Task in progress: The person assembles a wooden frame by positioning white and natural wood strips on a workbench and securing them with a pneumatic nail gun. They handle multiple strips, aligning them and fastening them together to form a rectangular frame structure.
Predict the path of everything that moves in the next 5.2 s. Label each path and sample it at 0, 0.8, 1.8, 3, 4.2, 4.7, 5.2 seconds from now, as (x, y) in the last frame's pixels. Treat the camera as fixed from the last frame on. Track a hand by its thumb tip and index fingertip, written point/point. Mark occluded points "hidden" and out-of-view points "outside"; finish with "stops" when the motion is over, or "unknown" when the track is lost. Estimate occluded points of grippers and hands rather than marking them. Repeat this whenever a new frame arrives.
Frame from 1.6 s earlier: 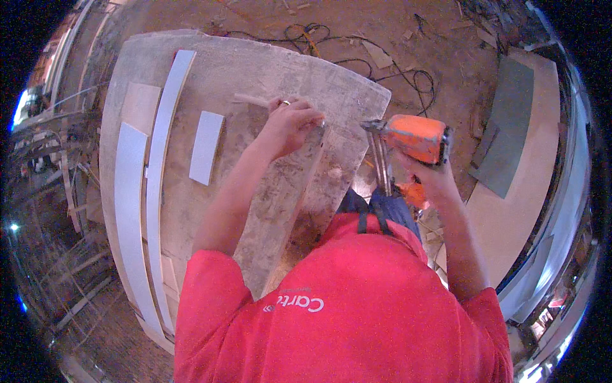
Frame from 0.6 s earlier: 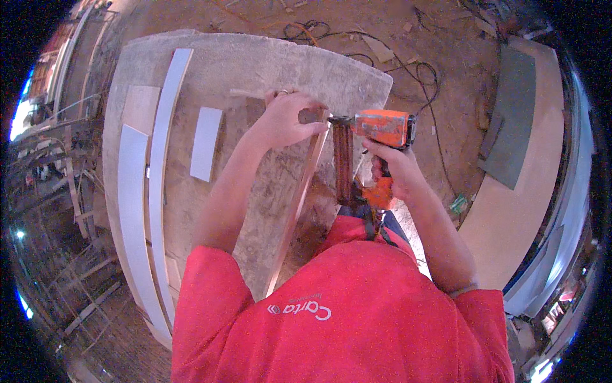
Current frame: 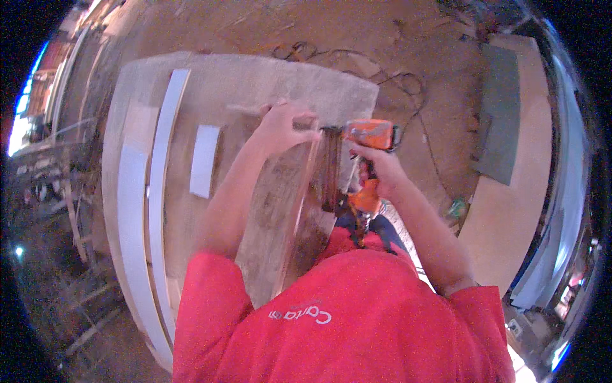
orange pneumatic nail gun: (365, 140) (361, 138) (365, 141) (367, 139) (384, 140) stops
long natural wood strip: (297, 209) (297, 209) (297, 209) (297, 209) (277, 211) (285, 214) (286, 205)
short natural wood piece: (260, 111) (258, 113) (255, 114) (255, 123) (244, 140) stops
left hand: (317, 137)/(310, 120) (310, 137)/(304, 118) (296, 126)/(304, 116) (284, 129)/(280, 105) (284, 223)/(271, 222) (282, 229)/(277, 228) (293, 216)/(256, 193)
right hand: (351, 146)/(351, 152) (343, 143)/(350, 147) (356, 148)/(357, 153) (357, 146)/(361, 147) (378, 147)/(379, 145) (370, 151)/(373, 147) (371, 151)/(375, 145)

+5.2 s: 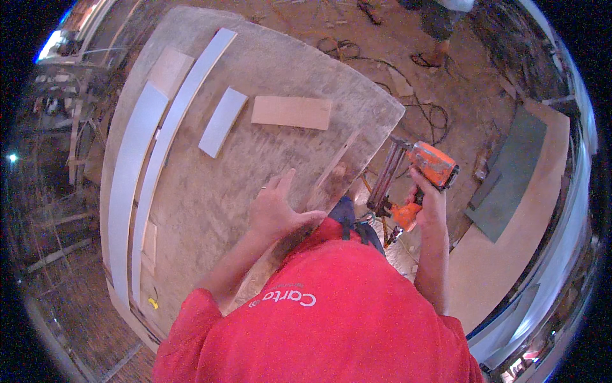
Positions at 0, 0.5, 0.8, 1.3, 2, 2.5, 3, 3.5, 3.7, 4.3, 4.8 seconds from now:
orange pneumatic nail gun: (426, 169) (427, 164) (429, 165) (420, 162) (400, 165) (398, 163) stops
short natural wood piece: (292, 112) (302, 108) (309, 100) (303, 94) (310, 92) (315, 97) stops
left hand: (318, 207)/(287, 170) (303, 126)/(306, 89) (308, 119)/(320, 89) (315, 104)/(330, 99) (322, 113)/(352, 112) (322, 118)/(350, 124) stops
right hand: (414, 171)/(417, 167) (418, 167)/(420, 167) (419, 167)/(420, 167) (409, 167)/(409, 162) (390, 169)/(388, 170) (388, 166)/(387, 166) (385, 168)/(384, 169) stops

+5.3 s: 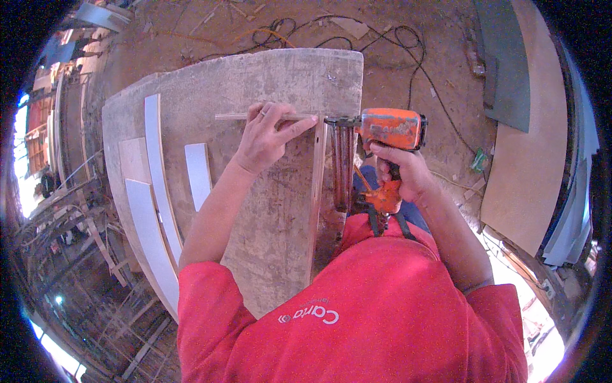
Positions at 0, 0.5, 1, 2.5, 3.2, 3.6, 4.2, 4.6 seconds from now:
orange pneumatic nail gun: (384, 134) (384, 134) (400, 133) (379, 130) stops
short natural wood piece: (265, 117) (267, 116) (267, 118) (303, 100) (316, 93) (317, 94) (307, 104) (301, 109)
left hand: (287, 126)/(314, 121) (287, 126)/(315, 121) (289, 132)/(312, 113) (287, 128)/(314, 116) (310, 130)/(312, 118) (318, 130)/(312, 117) (313, 125)/(307, 118) (303, 120)/(300, 115)
right hand: (373, 147)/(372, 150) (372, 149)/(374, 152) (389, 142)/(388, 145) (369, 139)/(366, 148) stops

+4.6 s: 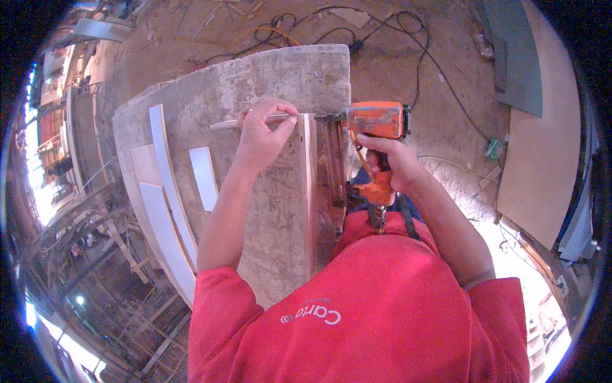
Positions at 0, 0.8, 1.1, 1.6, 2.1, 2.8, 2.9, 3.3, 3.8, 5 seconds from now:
orange pneumatic nail gun: (371, 125) (395, 120) (379, 122) (357, 118) (362, 122) (363, 124) (363, 124) (370, 119) (446, 88) (305, 15)
long natural wood strip: (310, 195) (310, 195) (310, 195) (310, 195) (310, 195) (310, 195) (310, 195) (310, 195) (306, 234) (295, 302)
short natural wood piece: (254, 121) (198, 150) (198, 150) (258, 116) (261, 119) (257, 120) (257, 121) (259, 122) (247, 115) (217, 135)
left hand: (292, 119)/(289, 114) (287, 119)/(284, 121) (267, 80)/(259, 90) (281, 116)/(261, 97) (262, 131)/(269, 116) (261, 131)/(271, 116) (260, 130)/(271, 116) (266, 130)/(274, 110) (311, 147)/(290, 156) (310, 174)/(300, 171)
right hand: (360, 138)/(362, 145) (385, 127)/(380, 132) (367, 133)/(366, 137) (344, 132)/(346, 140) (350, 135)/(349, 142) (352, 137)/(351, 145) (351, 137)/(350, 145) (361, 131)/(365, 140) (440, 101)/(440, 86) (345, 29)/(334, 34)

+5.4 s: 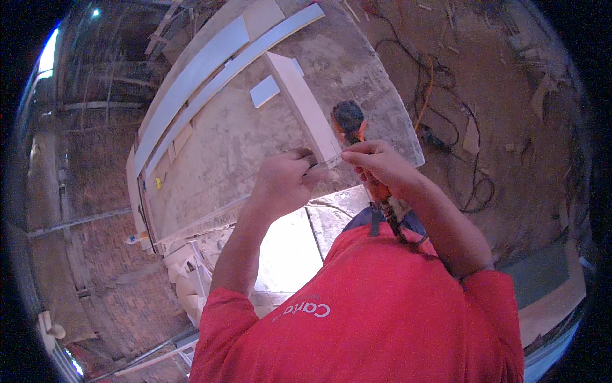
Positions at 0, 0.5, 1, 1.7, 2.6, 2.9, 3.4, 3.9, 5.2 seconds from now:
orange pneumatic nail gun: (352, 129) (364, 121) (366, 114) (391, 110) (449, 83) (435, 79) (408, 120) (401, 113) (467, 107)
long natural wood strip: (234, 206) (236, 195) (236, 196) (234, 195) (237, 192) (241, 195) (250, 188) (252, 186) (245, 191)
short natural wood piece: (302, 103) (311, 98) (315, 93) (322, 87) (336, 102) (336, 103) (338, 97) (337, 95) (332, 99)
left hand: (319, 175)/(317, 164) (326, 168)/(318, 163) (330, 160)/(322, 157) (334, 149)/(331, 145) (349, 157)/(331, 147) (333, 158)/(327, 151) (340, 147)/(337, 147) (340, 146)/(339, 147) (346, 153)/(349, 137)
right hand: (344, 157)/(342, 158) (349, 152)/(350, 154) (338, 148)/(345, 145) (375, 135)/(378, 134) (450, 112)/(447, 104) (431, 90)/(429, 69) (413, 134)/(407, 114) (409, 128)/(407, 111) (460, 117)/(464, 109)

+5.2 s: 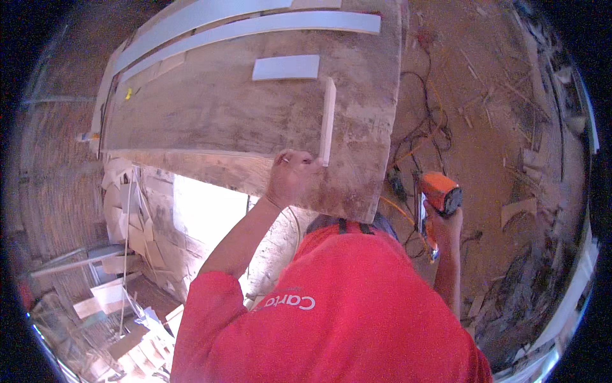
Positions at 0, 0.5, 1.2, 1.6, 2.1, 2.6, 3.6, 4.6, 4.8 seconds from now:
orange pneumatic nail gun: (439, 196) (438, 186) (494, 167) (565, 147) (586, 138) outside outside stops
long natural wood strip: (206, 153) (206, 149) (206, 149) (206, 149) (206, 149) (206, 149) (190, 153) (214, 162) (222, 164)
short natural wood piece: (328, 122) (328, 115) (328, 115) (328, 115) (328, 115) (328, 115) (328, 120) (354, 149) (356, 149)
long narrow white strip: (234, 30) (234, 30) (234, 30) (234, 30) (234, 30) (234, 30) outside outside (225, 24)
left hand: (311, 171)/(322, 161) (327, 176)/(317, 147) (248, 192)/(224, 183) (273, 220)/(253, 214) (297, 218)/(276, 212) (301, 204)/(281, 212) (294, 140)/(272, 163) (313, 185)/(295, 184) (314, 186)/(295, 185)
right hand: (427, 201)/(435, 196) (429, 197)/(435, 188) (483, 177)/(487, 170) (559, 168)/(566, 154) unknown

